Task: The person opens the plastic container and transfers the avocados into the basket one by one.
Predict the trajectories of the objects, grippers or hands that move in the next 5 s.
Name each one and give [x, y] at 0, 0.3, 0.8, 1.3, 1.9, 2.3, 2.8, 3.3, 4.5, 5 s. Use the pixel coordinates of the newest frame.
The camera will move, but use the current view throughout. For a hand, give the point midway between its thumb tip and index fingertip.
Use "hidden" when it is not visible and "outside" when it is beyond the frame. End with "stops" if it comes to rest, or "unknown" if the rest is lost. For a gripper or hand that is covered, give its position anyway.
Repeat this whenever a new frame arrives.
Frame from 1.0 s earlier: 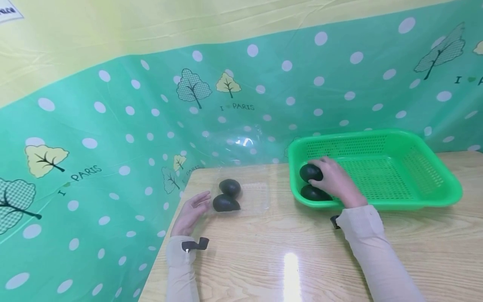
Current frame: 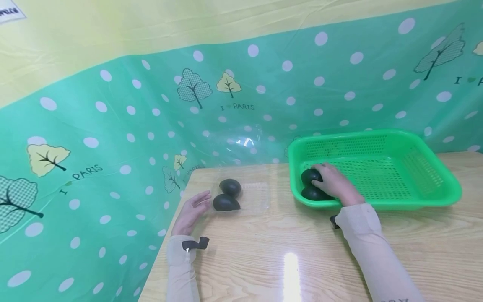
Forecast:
right hand: [311, 175] [311, 172] [304, 163] [284, 159] [260, 167] [249, 174] [235, 189] [228, 199] [225, 202] [224, 202]

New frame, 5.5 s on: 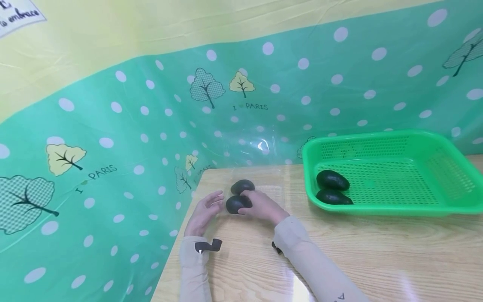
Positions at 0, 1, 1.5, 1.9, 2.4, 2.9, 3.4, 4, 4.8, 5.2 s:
dark green avocado: [239, 204] [240, 199] [244, 193] [253, 190] [262, 186] [273, 183] [287, 179] [307, 173] [328, 171] [339, 175]
right hand: [236, 204] [237, 198] [242, 193] [250, 190] [259, 186] [270, 183] [285, 178] [307, 172] [332, 172] [342, 174]

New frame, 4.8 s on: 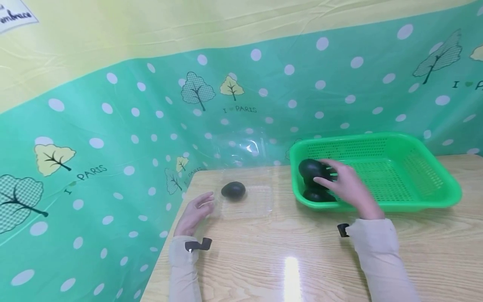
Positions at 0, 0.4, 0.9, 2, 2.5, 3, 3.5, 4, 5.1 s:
dark green avocado: [313, 170] [323, 174] [330, 179] [341, 188] [341, 191] [344, 192] [347, 194] stops
right hand: [316, 171] [326, 173] [333, 178] [341, 186] [342, 191] [345, 188] [333, 173] [315, 174] [280, 178]

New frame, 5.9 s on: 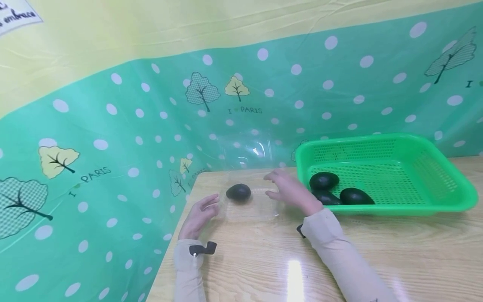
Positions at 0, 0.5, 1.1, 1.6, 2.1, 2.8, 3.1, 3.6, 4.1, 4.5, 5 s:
right hand: [263, 186] [252, 189] [240, 190] [235, 192] [232, 193] [233, 194] [234, 193] [234, 196] [235, 195] [235, 194] [243, 188]

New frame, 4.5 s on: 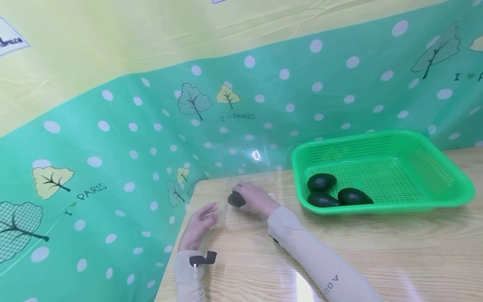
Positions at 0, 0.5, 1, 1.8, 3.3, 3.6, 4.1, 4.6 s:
dark green avocado: [238, 199] [244, 193] [248, 190] [259, 184] [289, 174] [293, 173] [303, 172] [312, 173]
right hand: [233, 200] [240, 194] [245, 191] [255, 185] [285, 175] [289, 174] [299, 172] [310, 172]

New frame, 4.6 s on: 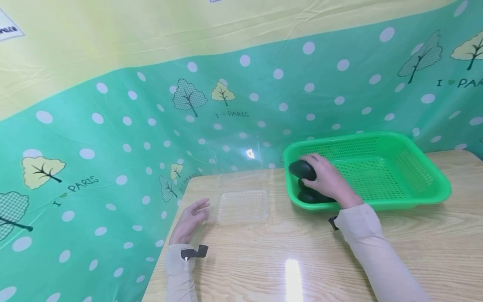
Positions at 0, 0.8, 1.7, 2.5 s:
dark green avocado: [303, 170] [319, 170] [332, 173] [332, 176]
right hand: [301, 170] [318, 169] [330, 172] [331, 174]

